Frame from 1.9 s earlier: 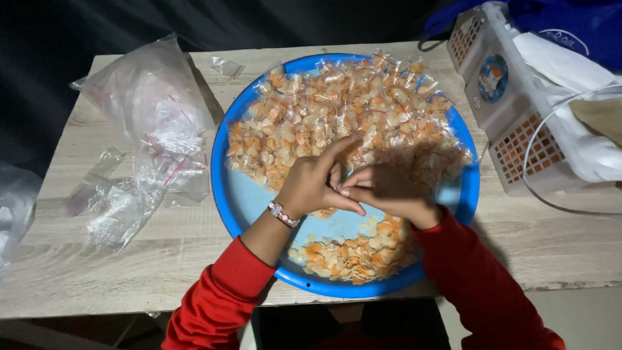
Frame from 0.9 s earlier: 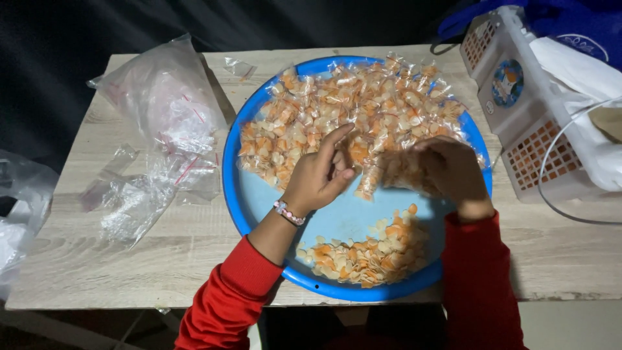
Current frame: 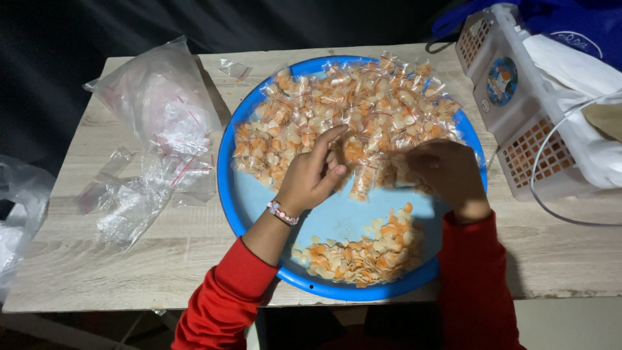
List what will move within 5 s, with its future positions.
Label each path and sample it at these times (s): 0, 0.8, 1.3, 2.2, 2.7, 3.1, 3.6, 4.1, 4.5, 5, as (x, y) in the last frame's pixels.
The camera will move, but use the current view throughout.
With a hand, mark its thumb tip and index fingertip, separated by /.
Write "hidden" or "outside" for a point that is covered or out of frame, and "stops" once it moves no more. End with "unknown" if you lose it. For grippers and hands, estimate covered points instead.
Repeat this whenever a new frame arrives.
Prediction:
flat stack of small zip bags with red strip: (91, 196) (91, 196) (91, 196) (91, 196) (91, 196) (91, 196) (91, 196) (91, 196) (89, 182) (106, 171)
left hand: (343, 166)/(343, 130) (344, 164)/(345, 133) (278, 128)/(263, 101) (208, 150)/(185, 159) (212, 147)/(196, 162) (176, 152)/(167, 143) (149, 172)/(139, 155) (92, 196)/(81, 198) (90, 187)/(89, 177) (117, 167)/(89, 161)
right hand: (412, 161)/(408, 155) (408, 183)/(404, 184) (403, 200)/(410, 217) (394, 206)/(406, 221) (394, 204)/(400, 221) stops

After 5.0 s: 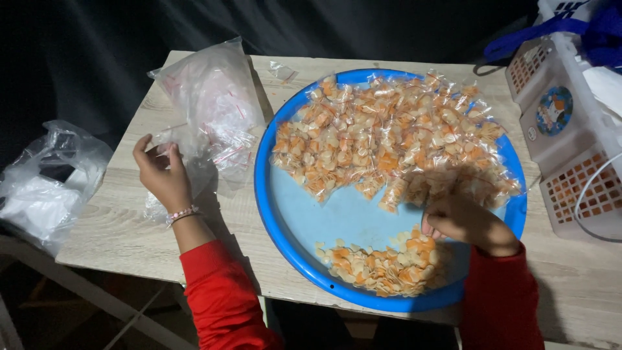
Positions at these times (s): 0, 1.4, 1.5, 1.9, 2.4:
flat stack of small zip bags with red strip: (164, 148) (174, 138) (174, 137) (173, 135) (188, 145)
left hand: (172, 146)/(151, 137) (185, 141)/(188, 141) (185, 142)/(188, 141) (180, 145)/(188, 142) (193, 148)/(199, 145)
right hand: (427, 220)/(427, 237) (428, 229)/(428, 245) (423, 237)/(414, 249) (436, 232)/(439, 249) (427, 251)/(423, 264)

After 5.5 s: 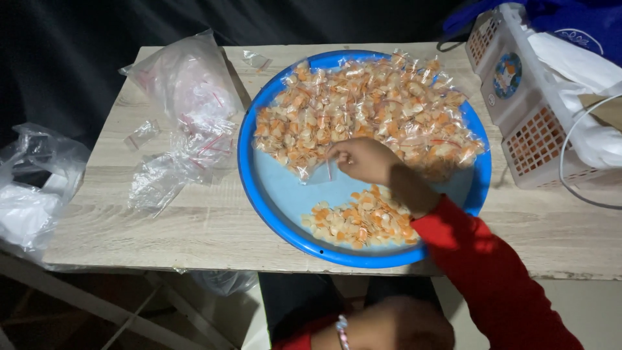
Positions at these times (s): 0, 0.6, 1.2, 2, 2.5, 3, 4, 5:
small clear zip bag: (322, 170) (323, 172) (356, 145) (357, 146) (358, 150) (356, 151) (364, 132) (359, 147)
left hand: outside (344, 204)/(356, 209) (343, 151)/(343, 148) (373, 162)/(368, 130) (373, 169)/(368, 134) (377, 167)/(369, 138) (366, 144)/(351, 152) (376, 163)/(372, 133)
right hand: (342, 163)/(326, 161) (327, 178)/(331, 167) (366, 145)/(354, 133) (363, 143)/(368, 120) (364, 146)/(360, 117) (367, 153)/(360, 115) (370, 147)/(363, 101) (366, 153)/(367, 104)

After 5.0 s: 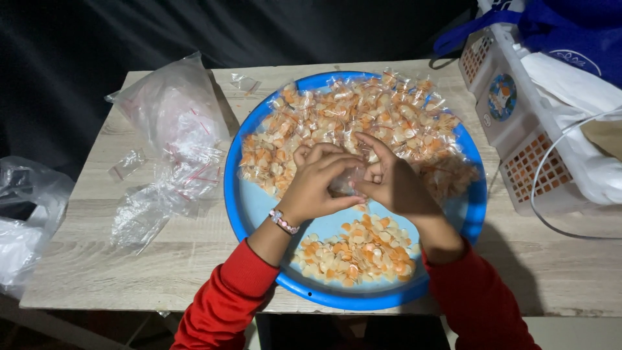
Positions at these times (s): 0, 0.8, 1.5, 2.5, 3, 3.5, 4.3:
left hand: (367, 199)/(361, 166) (355, 183)/(344, 165) (353, 177)/(347, 165) (358, 187)/(348, 162) (356, 191)/(347, 163) (359, 191)/(349, 167) (360, 195)/(351, 170)
right hand: (355, 189)/(356, 135) (361, 186)/(358, 169) (368, 252)/(357, 247) (364, 170)/(363, 163) (363, 171)/(358, 164) (364, 169)/(360, 161) (356, 174)/(356, 167)

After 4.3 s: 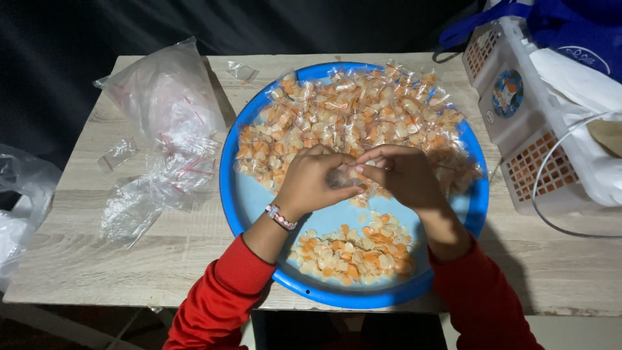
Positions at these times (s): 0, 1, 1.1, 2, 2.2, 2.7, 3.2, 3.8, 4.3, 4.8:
small clear zip bag: (343, 175) (352, 177) (352, 177) (352, 176) (346, 171) (336, 161) (337, 164) stops
left hand: (363, 190)/(353, 165) (364, 193)/(351, 172) (363, 193)/(351, 171) (363, 190)/(355, 166) (361, 185)/(353, 159) (354, 171)/(340, 152) (352, 175)/(341, 155) (353, 174)/(343, 156) stops
right hand: (359, 169)/(359, 162) (372, 175)/(353, 169) (374, 174)/(348, 169) (370, 163)/(360, 156) (379, 160)/(371, 164) (372, 206)/(364, 216) (376, 209)/(366, 223) (378, 206)/(371, 216) (380, 255)/(370, 249) (358, 208)/(349, 210)

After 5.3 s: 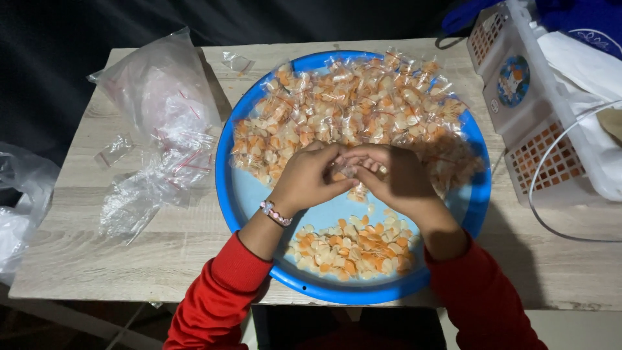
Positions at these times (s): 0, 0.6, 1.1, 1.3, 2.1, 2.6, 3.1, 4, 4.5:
small clear zip bag: (343, 170) (330, 156) (336, 158) (335, 158) (343, 175) (344, 174) (345, 177) (337, 166) (333, 158)
left hand: (356, 181)/(346, 159) (350, 165)/(337, 145) (351, 166)/(342, 150) (351, 168)/(341, 148) (360, 191)/(351, 167) (359, 192)/(349, 168) (360, 193)/(346, 173) (356, 182)/(346, 158) (351, 174)/(341, 146)
right hand: (357, 169)/(348, 157) (368, 222)/(354, 220) (365, 246)/(357, 246) (354, 222)/(350, 224) (355, 168)/(352, 159) (355, 162)/(353, 154) (355, 160)/(350, 151) (356, 182)/(347, 182) (332, 220)/(310, 206)

